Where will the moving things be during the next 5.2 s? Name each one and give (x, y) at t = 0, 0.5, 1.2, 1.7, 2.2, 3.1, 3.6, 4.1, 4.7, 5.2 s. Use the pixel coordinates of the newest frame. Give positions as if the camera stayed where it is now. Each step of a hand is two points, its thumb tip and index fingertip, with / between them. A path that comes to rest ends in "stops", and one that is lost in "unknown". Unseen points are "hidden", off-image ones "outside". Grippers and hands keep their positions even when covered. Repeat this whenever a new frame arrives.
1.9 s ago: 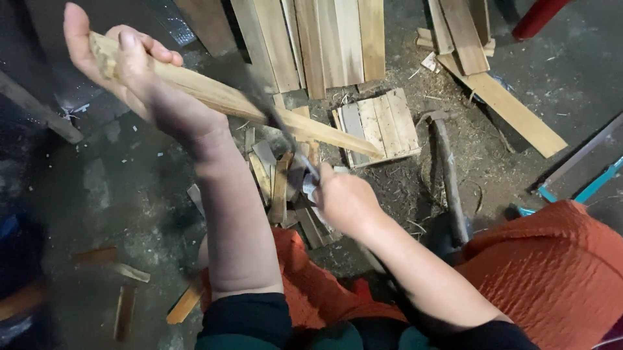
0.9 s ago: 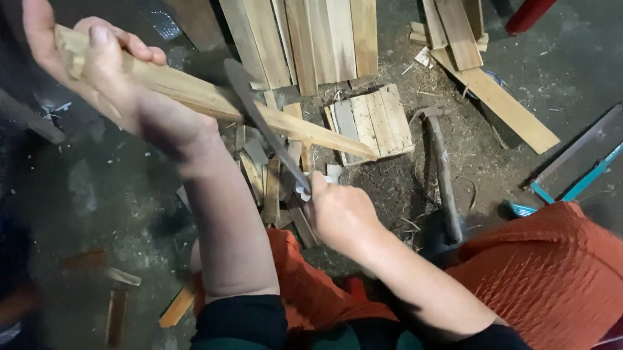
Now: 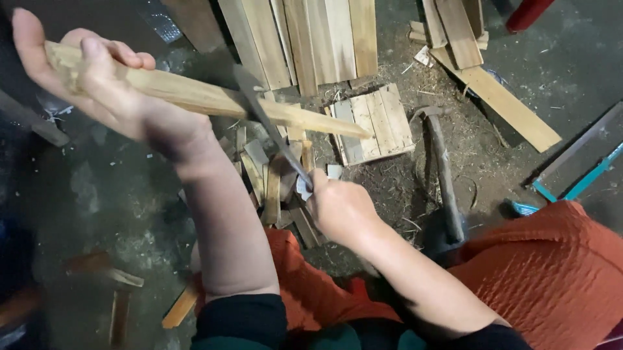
long pale wooden plank: (216, 100) (213, 102) (221, 103) (225, 103) (223, 92) (419, 51) (377, 108) (329, 90) (228, 101) (247, 107)
billhook with long wooden handle: (308, 182) (313, 173) (333, 160) (329, 164) (317, 172) (402, 147) (413, 148) (397, 148) (407, 148) (324, 167)
left hand: (88, 57)/(18, 22) (79, 71)/(25, 30) (108, 56)/(48, 19) (116, 58)/(52, 23) (128, 41)/(143, 31) (362, 122)/(361, 101) (401, 218)/(378, 213) (222, 81)/(233, 47) (143, 71)/(155, 35) (169, 73)/(128, 7)
right hand: (318, 190)/(324, 183) (323, 186)/(328, 178) (337, 176)/(344, 174) (335, 179)/(342, 170) (328, 189)/(322, 182) (385, 126)/(380, 123) (413, 101)/(416, 122) (405, 99)/(390, 115) (398, 132)/(394, 122) (326, 162)/(324, 163)

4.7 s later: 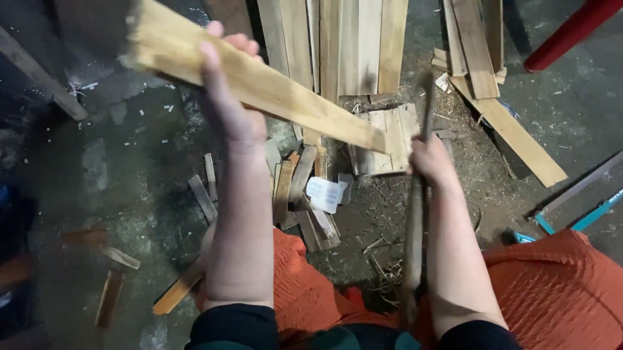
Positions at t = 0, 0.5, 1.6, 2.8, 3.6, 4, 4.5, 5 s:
long pale wooden plank: (273, 94) (298, 101) (299, 103) (297, 100) (288, 100) (292, 101) (292, 100) (295, 105)
billhook with long wooden handle: (421, 165) (347, 171) (359, 162) (354, 157) (346, 167) (359, 162) (339, 168) (354, 160)
left hand: (208, 54)/(215, 24) (239, 58)/outside (233, 82)/(200, 5) (221, 74)/(200, 2) (215, 74)/(186, 8) (215, 76)/(189, 12) (220, 81)/(193, 9) (221, 83)/(193, 13)
right hand: (414, 149)/(411, 140) (350, 166)/(347, 167) (357, 168)/(357, 168) (350, 168)/(353, 167) (345, 173)/(348, 169) (357, 169)/(355, 172) (341, 172)/(339, 173) (353, 164)/(352, 169)

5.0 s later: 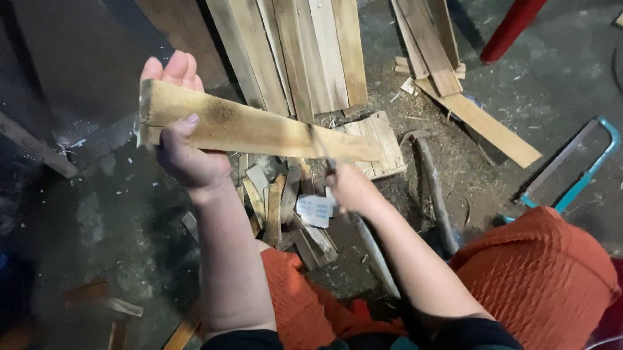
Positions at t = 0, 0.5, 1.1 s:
billhook with long wooden handle: (334, 173) (333, 170) (323, 180)

